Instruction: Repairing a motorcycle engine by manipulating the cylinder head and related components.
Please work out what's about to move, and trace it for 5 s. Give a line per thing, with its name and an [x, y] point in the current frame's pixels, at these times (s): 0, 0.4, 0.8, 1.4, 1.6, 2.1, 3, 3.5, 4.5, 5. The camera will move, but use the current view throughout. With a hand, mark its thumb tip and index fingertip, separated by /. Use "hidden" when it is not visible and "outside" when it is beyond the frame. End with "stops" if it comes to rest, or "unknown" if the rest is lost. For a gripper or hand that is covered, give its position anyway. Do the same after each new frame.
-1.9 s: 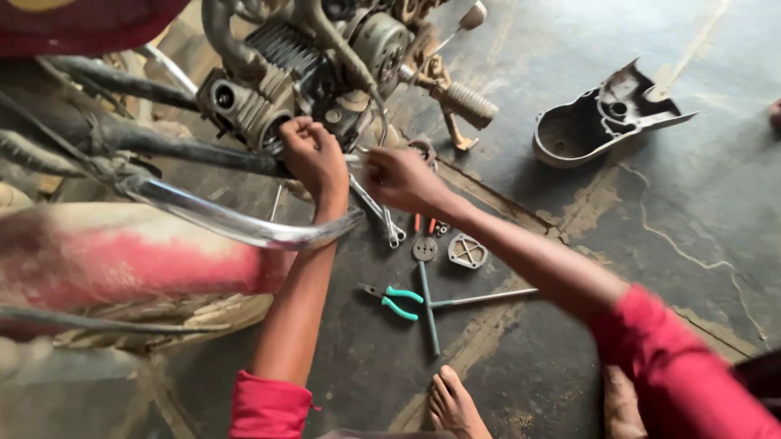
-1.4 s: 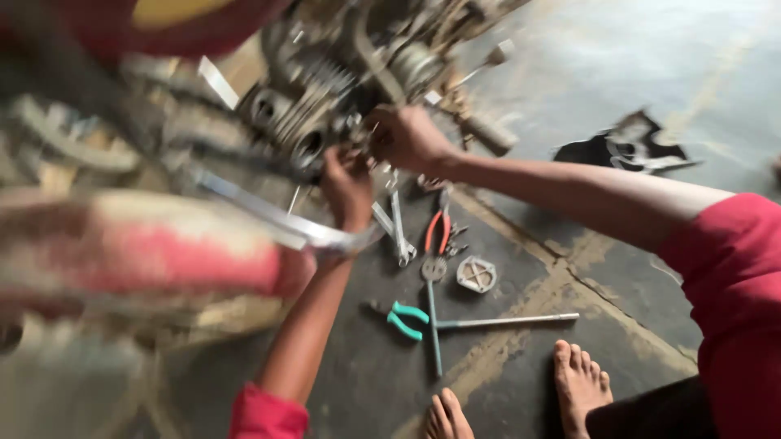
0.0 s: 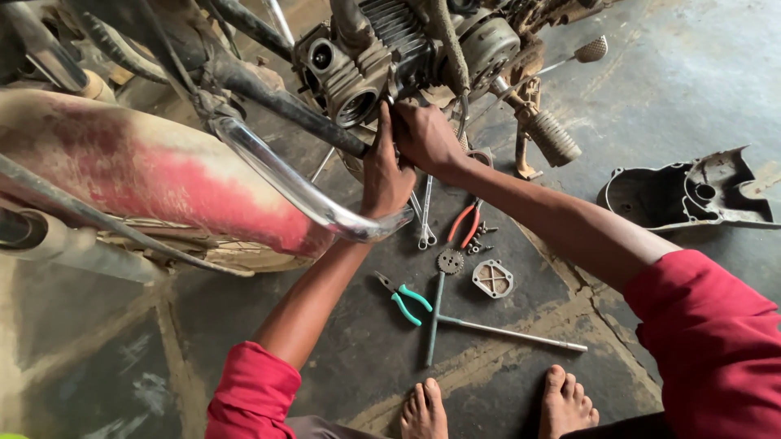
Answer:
left hand: [405, 160]/[378, 99] [405, 163]/[380, 98] [405, 160]/[384, 97] [409, 159]/[384, 97] [429, 158]/[390, 103] [412, 147]/[393, 105] [399, 108]/[413, 112] [407, 123]/[410, 119] [413, 91]/[433, 110] [398, 90]/[428, 111]
right hand: [396, 127]/[399, 120] [397, 124]/[402, 121] [401, 132]/[405, 125] [401, 150]/[405, 128] [415, 126]/[425, 129] [410, 121]/[420, 130] [408, 134]/[406, 114] [410, 122]/[393, 102] [424, 104]/[418, 122] [418, 108]/[425, 130]

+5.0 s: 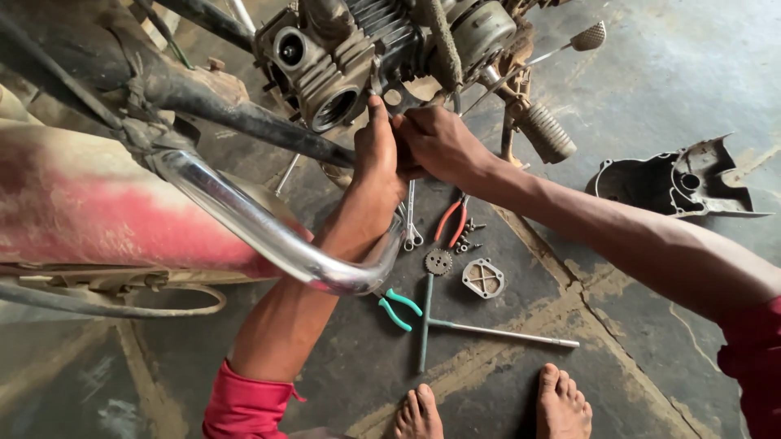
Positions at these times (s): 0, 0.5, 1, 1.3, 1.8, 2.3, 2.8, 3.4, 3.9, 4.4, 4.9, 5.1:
small open-ended steel spanner: [376, 94] [374, 93] [372, 114] [376, 121] [375, 115] [378, 109] [393, 98] [383, 119] [387, 108] [373, 116] stops
left hand: [369, 96]/[404, 118] [369, 98]/[404, 111] [377, 118]/[399, 118] [383, 130]/[394, 119] [381, 124]/[395, 124] [382, 117]/[404, 122] [392, 115]/[404, 109] [389, 130]/[392, 121] [377, 125]/[385, 107] [374, 124]/[373, 114] [385, 133]/[371, 104] [383, 129]/[370, 101]
right hand: [394, 120]/[403, 142] [396, 116]/[393, 137] [396, 150]/[400, 154] [392, 175]/[393, 150] [393, 163]/[400, 141] [392, 134]/[383, 117] [395, 84]/[399, 111] [405, 167]/[409, 157] [407, 117]/[410, 119] [398, 148]/[403, 145] [395, 169]/[389, 120] [394, 154]/[400, 146]

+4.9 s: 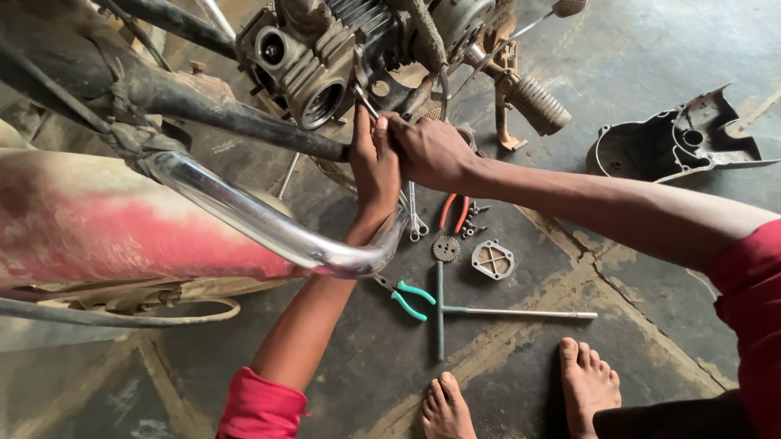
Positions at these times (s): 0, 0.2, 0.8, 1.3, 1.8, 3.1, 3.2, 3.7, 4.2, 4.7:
small open-ended steel spanner: [370, 106] [373, 105] [377, 107] [373, 42] [376, 110] [375, 104] [378, 109] [381, 105] [381, 108] [364, 39]
left hand: [382, 119]/[365, 93] [379, 116]/[365, 90] [378, 116]/[350, 91] [379, 119]/[351, 91] [380, 126]/[347, 95] [388, 142]/[346, 100] [391, 139]/[345, 99] [388, 141]/[352, 94] [405, 153]/[353, 95] [393, 145]/[353, 89]
right hand: [395, 155]/[384, 107] [392, 139]/[397, 131] [395, 138]/[398, 127] [389, 49]/[399, 57] [389, 137]/[398, 131] [401, 125]/[394, 103] [403, 130]/[393, 107] [407, 128]/[396, 103] [398, 141]/[401, 131] [372, 53]/[375, 49]

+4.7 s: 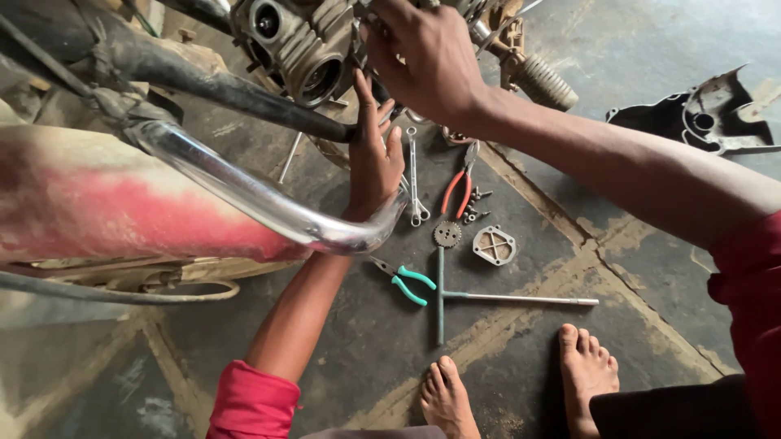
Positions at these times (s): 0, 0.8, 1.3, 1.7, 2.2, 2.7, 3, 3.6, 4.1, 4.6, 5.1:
small open-ended steel spanner: [364, 17] [365, 21] [385, 91] [380, 89] [373, 88] [374, 76] [381, 84] [389, 32] [480, 148] [525, 205] [534, 195]
left hand: [396, 130]/[354, 71] [394, 128]/[351, 70] [402, 130]/[354, 73] [401, 130]/[351, 75] [404, 124]/[347, 76] [401, 133]/[355, 80] [405, 130]/[357, 81] [402, 127]/[383, 81] [359, 62]/[356, 53] [359, 57]/[351, 49] [354, 54]/[351, 52]
right hand: [372, 32]/[375, 28] [375, 29]/[374, 24] [406, 115]/[397, 92] [400, 116]/[390, 90] [390, 106]/[386, 95] [391, 96]/[384, 78] [395, 108]/[390, 76] [406, 33]/[399, 21] [450, 124]/[453, 121] [511, 189]/[510, 193] [523, 194]/[514, 196]

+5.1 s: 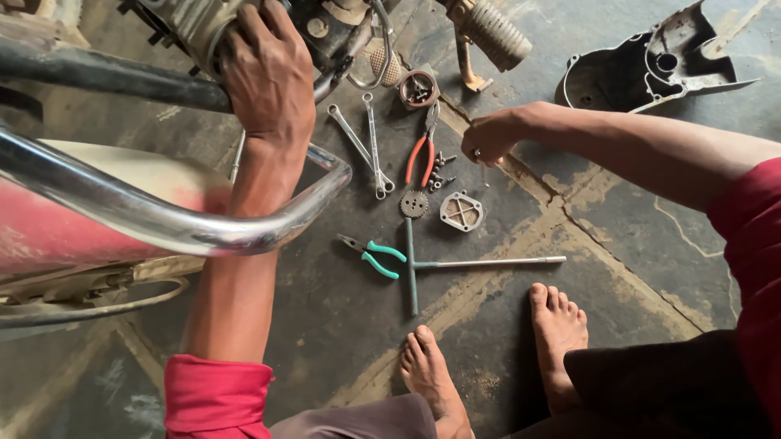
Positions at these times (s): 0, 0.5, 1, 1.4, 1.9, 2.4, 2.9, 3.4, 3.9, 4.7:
small open-ended steel spanner: [498, 162] [499, 181] [512, 208] stops
round ribbed metal cam cover: [461, 211] [461, 211] [461, 211] [456, 221] [451, 228] [451, 228] [451, 228] [451, 228] [451, 228] hidden
small steel bolt: hidden hidden hidden hidden hidden hidden [436, 166] [432, 154] [353, 83] [278, 24]
left hand: [270, 20]/[266, 17] [276, 27]/[265, 16] [269, 29]/[259, 5] [276, 33]/[264, 13] [269, 37]/[266, 29] [275, 37]/[272, 38] [273, 37]/[276, 32] [275, 27]/[268, 20] [283, 32]/[270, 31] [339, 162]/[336, 137]
right hand: [490, 161]/[482, 164] [533, 168]/[541, 171] [510, 187]/[523, 180] [467, 213]/[468, 203] [470, 185]/[467, 186] [453, 188]/[436, 181] [449, 189]/[439, 188] [445, 165]/[441, 162] [369, 120]/[362, 115] [280, 21]/[282, 33]

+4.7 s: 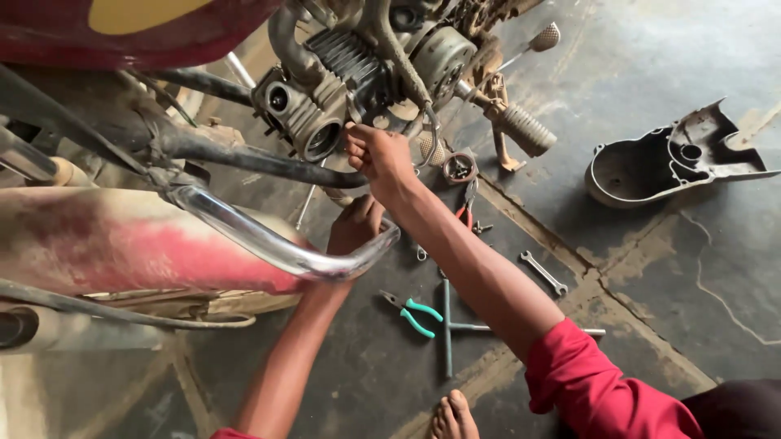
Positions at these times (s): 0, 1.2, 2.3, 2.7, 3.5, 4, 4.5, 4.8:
small steel bolt: [348, 124] [343, 127] [334, 120] [332, 124] [330, 125] [333, 126] [331, 126] [331, 119]
left hand: [383, 224]/[382, 205] [380, 222]/[371, 199] [380, 225]/[367, 199] [378, 224]/[365, 199] stops
right hand: [351, 123]/[350, 130] [346, 126]/[348, 134] [335, 120]/[338, 129] [334, 123]/[336, 135] [333, 124]/[333, 131] stops

